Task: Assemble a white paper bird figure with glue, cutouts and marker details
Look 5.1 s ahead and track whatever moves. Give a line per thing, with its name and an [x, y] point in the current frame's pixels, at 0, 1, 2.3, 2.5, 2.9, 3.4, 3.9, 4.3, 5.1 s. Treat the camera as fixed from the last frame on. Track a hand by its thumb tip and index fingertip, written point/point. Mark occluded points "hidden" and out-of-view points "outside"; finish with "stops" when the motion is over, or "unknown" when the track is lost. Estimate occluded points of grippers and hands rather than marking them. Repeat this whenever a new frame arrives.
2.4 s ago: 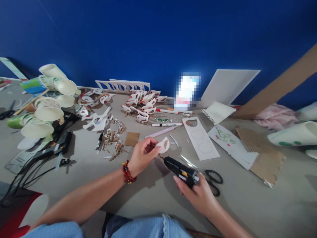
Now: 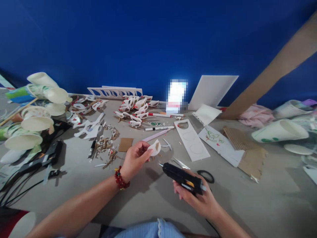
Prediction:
white paper bird figure: [155, 148] [154, 148] [165, 172] [168, 174] [166, 170] [159, 155] stops
thin curved cardboard strip: [167, 143] [167, 143] [168, 163] [169, 164] [169, 161] [161, 171] [158, 170] [158, 168] [157, 166]
left hand: [154, 149]/[151, 151] [153, 148]/[151, 148] [161, 173]/[164, 173] [161, 174]/[165, 174] [163, 169]/[163, 171] [157, 154]/[154, 156] stops

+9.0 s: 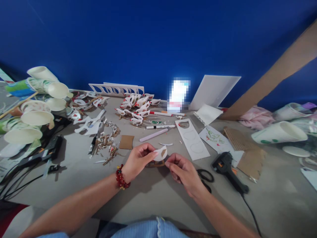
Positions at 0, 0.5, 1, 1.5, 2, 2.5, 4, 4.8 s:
white paper bird figure: [160, 154] [161, 154] [161, 155] [166, 163] [168, 166] [166, 165] [164, 158] [162, 154]
thin curved cardboard strip: [158, 165] [159, 165] [161, 166] [164, 175] [163, 179] hidden [165, 169] [166, 164]
left hand: [159, 152]/[155, 155] [159, 152]/[156, 154] [159, 152]/[157, 154] [163, 159]/[161, 160] [165, 164]/[166, 158] [168, 173]/[162, 167] [158, 155]/[154, 159] [156, 151]/[153, 156]
right hand: [165, 161]/[170, 166] [169, 160]/[170, 165] [172, 158]/[173, 165] [175, 161]/[170, 155] [173, 171]/[167, 161] [172, 174]/[165, 165] [182, 154]/[179, 156] [230, 176]/[233, 170]

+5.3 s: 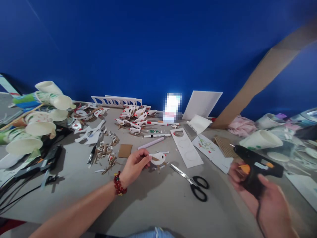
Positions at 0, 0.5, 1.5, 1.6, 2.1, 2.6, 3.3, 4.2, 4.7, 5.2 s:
black hot glue gun: [256, 167] [176, 172] [175, 171] [175, 172] [175, 171] [175, 171] [176, 171] [179, 167] stops
white paper bird figure: [158, 158] [153, 153] stops
thin curved cardboard strip: [160, 168] [154, 161] stops
left hand: [153, 156]/[150, 160] [148, 151]/[146, 157] stops
right hand: [250, 170]/[238, 167] [172, 180]/[170, 181] [170, 178]/[176, 192] [170, 179]/[176, 193] [170, 179]/[176, 193] [171, 178]/[176, 192] [172, 179]/[176, 190] [175, 174]/[179, 188] stops

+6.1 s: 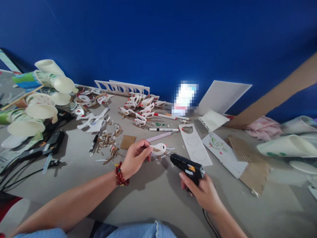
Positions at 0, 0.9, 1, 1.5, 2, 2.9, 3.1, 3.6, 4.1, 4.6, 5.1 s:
black hot glue gun: [188, 169] [187, 176] [190, 183] [235, 173] [238, 185] stops
white paper bird figure: [158, 149] [158, 149] [159, 148] [158, 148] [154, 142] [171, 172] [173, 176] [175, 187] [177, 199] [177, 190] [176, 185]
thin curved cardboard strip: [161, 157] [161, 157] [161, 157] [161, 156] [159, 150] [172, 182] hidden hidden hidden hidden hidden
thin curved cardboard strip: [171, 148] [171, 148] [171, 148] [171, 148] [171, 148] [171, 152] [168, 159] [172, 173] [172, 174] hidden hidden
left hand: [154, 146]/[150, 152] [153, 147]/[150, 152] [153, 147]/[150, 152] [153, 147]/[150, 151] [148, 141]/[145, 144] [161, 166]/[159, 168] [164, 172]/[163, 173] [166, 177]/[164, 179] [169, 190]/[166, 189] [167, 182]/[167, 184] [165, 180]/[167, 182]
right hand: [181, 173]/[184, 189] [181, 183]/[180, 189] [186, 194]/[178, 189] [228, 176]/[235, 173] [243, 183]/[243, 177] [178, 155]/[177, 156] [177, 163]/[172, 164] [180, 169]/[175, 165] [180, 170]/[178, 172] [171, 175]/[174, 179] [174, 172]/[176, 176]

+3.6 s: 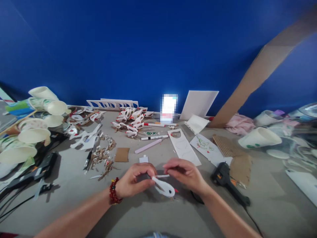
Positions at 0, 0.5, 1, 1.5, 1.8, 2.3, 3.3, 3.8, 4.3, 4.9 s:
white paper bird figure: [165, 189] [168, 199] [168, 192] [168, 187] [168, 187] [167, 183] [167, 182] [165, 179] [155, 162] [153, 160]
thin curved cardboard strip: [162, 176] [162, 177] hidden hidden hidden hidden [163, 176] [165, 171] [169, 166] [159, 171]
left hand: [156, 180]/[156, 183] [159, 192]/[158, 192] [159, 186]/[159, 188] [157, 184]/[159, 186] [158, 187]/[159, 190] [157, 183]/[159, 185] [156, 183]/[161, 183] [154, 181]/[158, 181] [149, 161]/[147, 165] [148, 157]/[146, 162]
right hand: [169, 171]/[164, 168] [168, 172]/[168, 175] [163, 179]/[167, 182] [165, 176]/[168, 179] [165, 175]/[171, 180] [166, 172]/[173, 177] [165, 174]/[170, 178] [169, 165]/[173, 174] [178, 160]/[178, 165] [165, 165]/[167, 170]

